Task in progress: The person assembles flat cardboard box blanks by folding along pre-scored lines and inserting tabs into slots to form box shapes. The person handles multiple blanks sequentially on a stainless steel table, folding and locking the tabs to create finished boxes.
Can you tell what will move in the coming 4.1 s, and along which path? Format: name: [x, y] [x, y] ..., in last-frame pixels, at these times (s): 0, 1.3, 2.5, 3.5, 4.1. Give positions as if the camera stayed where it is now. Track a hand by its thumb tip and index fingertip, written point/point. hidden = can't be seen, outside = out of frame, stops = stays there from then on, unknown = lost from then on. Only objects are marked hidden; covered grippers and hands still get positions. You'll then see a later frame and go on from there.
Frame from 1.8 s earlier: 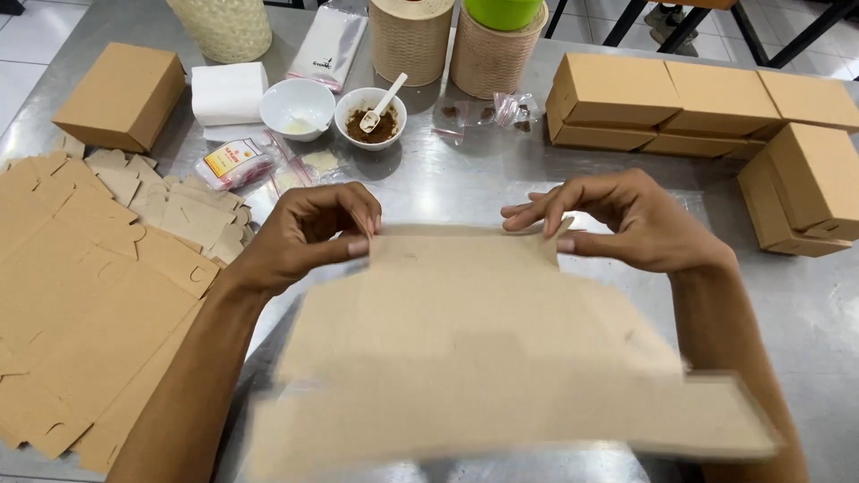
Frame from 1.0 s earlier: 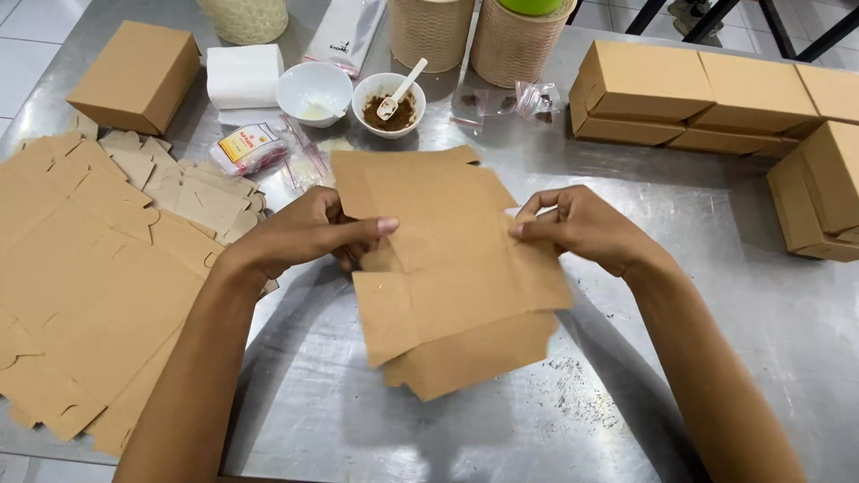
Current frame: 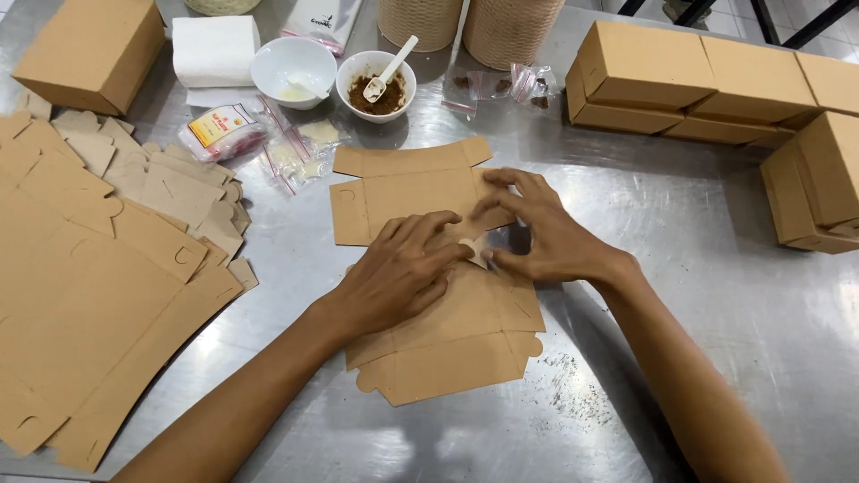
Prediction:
right hand: [486, 257]/[474, 218] [486, 233]/[470, 187] [483, 255]/[468, 191] stops

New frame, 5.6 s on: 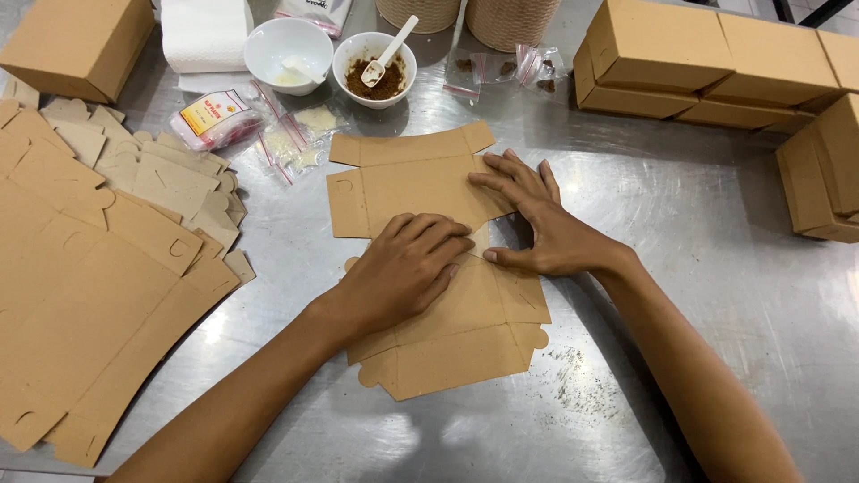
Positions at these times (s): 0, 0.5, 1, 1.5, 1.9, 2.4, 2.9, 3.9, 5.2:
left hand: [454, 266]/[468, 248] [454, 266]/[468, 248] [328, 218]/[331, 219] [343, 278]/[344, 256] [355, 276]/[348, 256] [365, 261]/[358, 260] [380, 253]/[392, 232] [374, 264]/[376, 223] [375, 267]/[378, 223]
right hand: [482, 261]/[467, 180] [485, 236]/[470, 174] [487, 218]/[471, 171] [486, 248]/[464, 183] [483, 253]/[429, 205] [482, 253]/[427, 205] [458, 258]/[409, 248] [453, 260]/[402, 260] [423, 280]/[394, 252]

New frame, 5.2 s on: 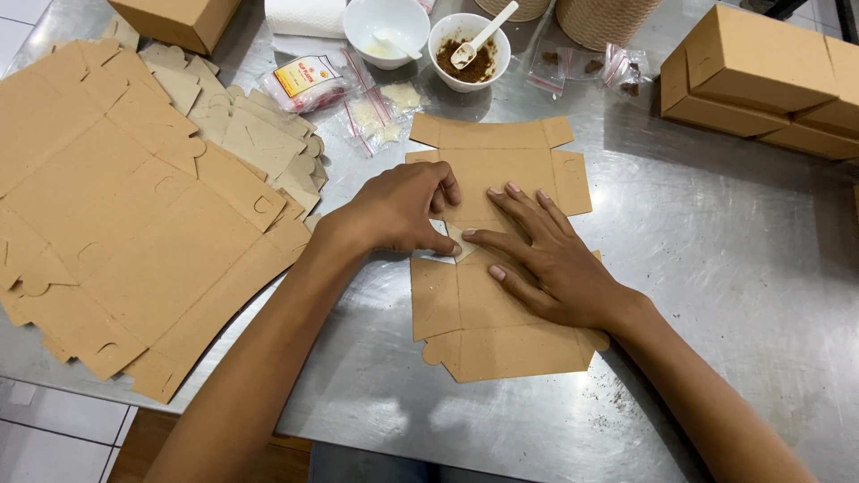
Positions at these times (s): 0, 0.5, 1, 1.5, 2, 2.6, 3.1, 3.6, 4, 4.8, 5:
left hand: [445, 249]/[451, 205] [445, 255]/[450, 207] [443, 219]/[453, 200] [445, 244]/[452, 203] [447, 256]/[451, 206] [442, 221]/[451, 197] [444, 240]/[450, 200] [444, 244]/[450, 200] [442, 229]/[449, 197] [434, 218]/[449, 198] [441, 224]/[450, 199]

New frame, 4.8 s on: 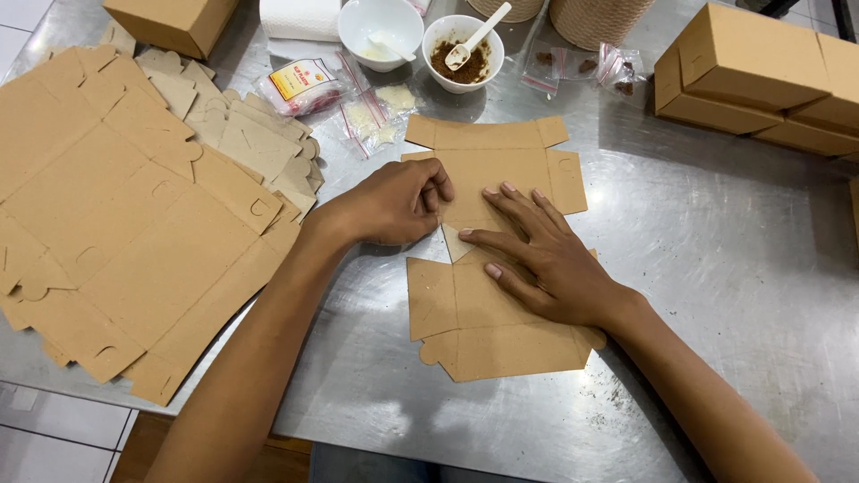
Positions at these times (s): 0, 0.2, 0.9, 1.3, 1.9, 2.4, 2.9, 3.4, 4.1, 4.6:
flat brown cardboard box blank: [499, 248] [499, 248] [497, 251] [510, 247] [520, 258] [528, 301] [533, 251] [531, 252] [527, 245] [517, 244]
left hand: [429, 218]/[444, 198] [436, 224]/[446, 199] [442, 256]/[450, 218] [448, 243]/[459, 234] [515, 182]/[518, 169] [608, 232]/[629, 222] [535, 263]/[535, 199] [560, 307]/[536, 222] [574, 267]/[554, 200] [547, 285]/[554, 223]
right hand: [489, 266]/[461, 235] [490, 267]/[462, 237] [526, 243]/[510, 216] [592, 243]/[574, 230] [555, 277]/[535, 270] [547, 325]/[518, 327] [626, 239]/[593, 248] [651, 225]/[627, 239] [564, 306]/[563, 309] [546, 324]/[564, 204]

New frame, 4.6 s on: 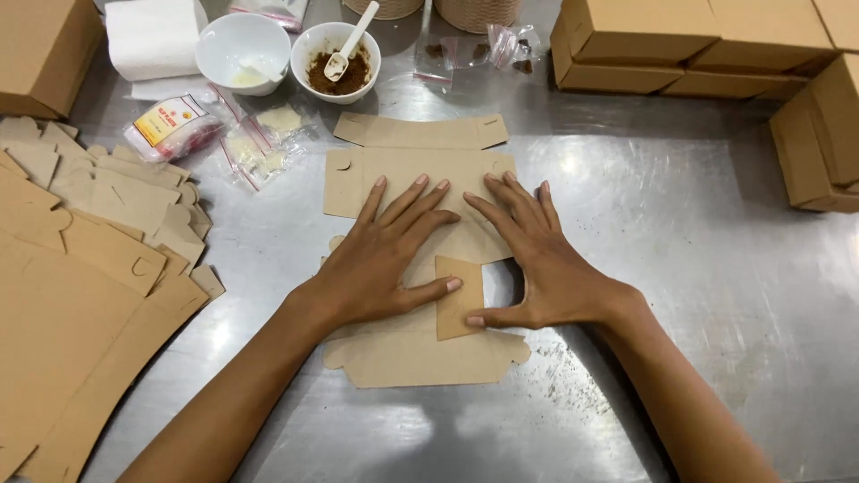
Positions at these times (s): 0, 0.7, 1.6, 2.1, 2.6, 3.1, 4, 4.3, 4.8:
right hand: [465, 329]/[463, 201] [475, 274]/[468, 194] [475, 329]/[462, 202] [473, 281]/[467, 198] [471, 298]/[466, 196] [475, 331]/[462, 203] [479, 268]/[466, 202] [477, 275]/[465, 201] [474, 333]/[462, 204]

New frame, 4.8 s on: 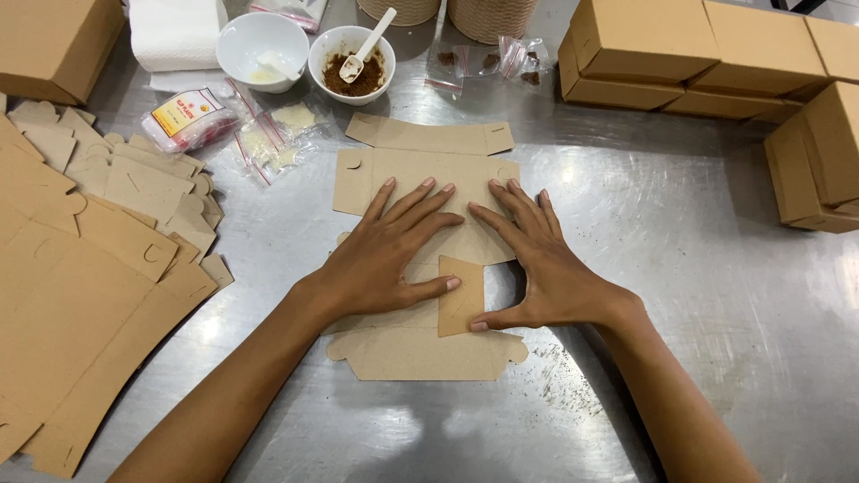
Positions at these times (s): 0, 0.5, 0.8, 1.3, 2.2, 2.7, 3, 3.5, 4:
left hand: [457, 286]/[465, 222] [458, 287]/[465, 223] [459, 286]/[464, 221] [458, 288]/[462, 223] [457, 287]/[461, 223] [334, 240]/[335, 229] [331, 269]/[326, 256] [331, 264]/[329, 265] [319, 271]/[332, 249]
right hand: [473, 331]/[467, 206] [473, 299]/[470, 204] [479, 264]/[470, 204] [479, 261]/[468, 207] [468, 331]/[467, 209] [470, 324]/[465, 211] [471, 290]/[463, 212] [461, 270]/[422, 225] [462, 272]/[411, 261]

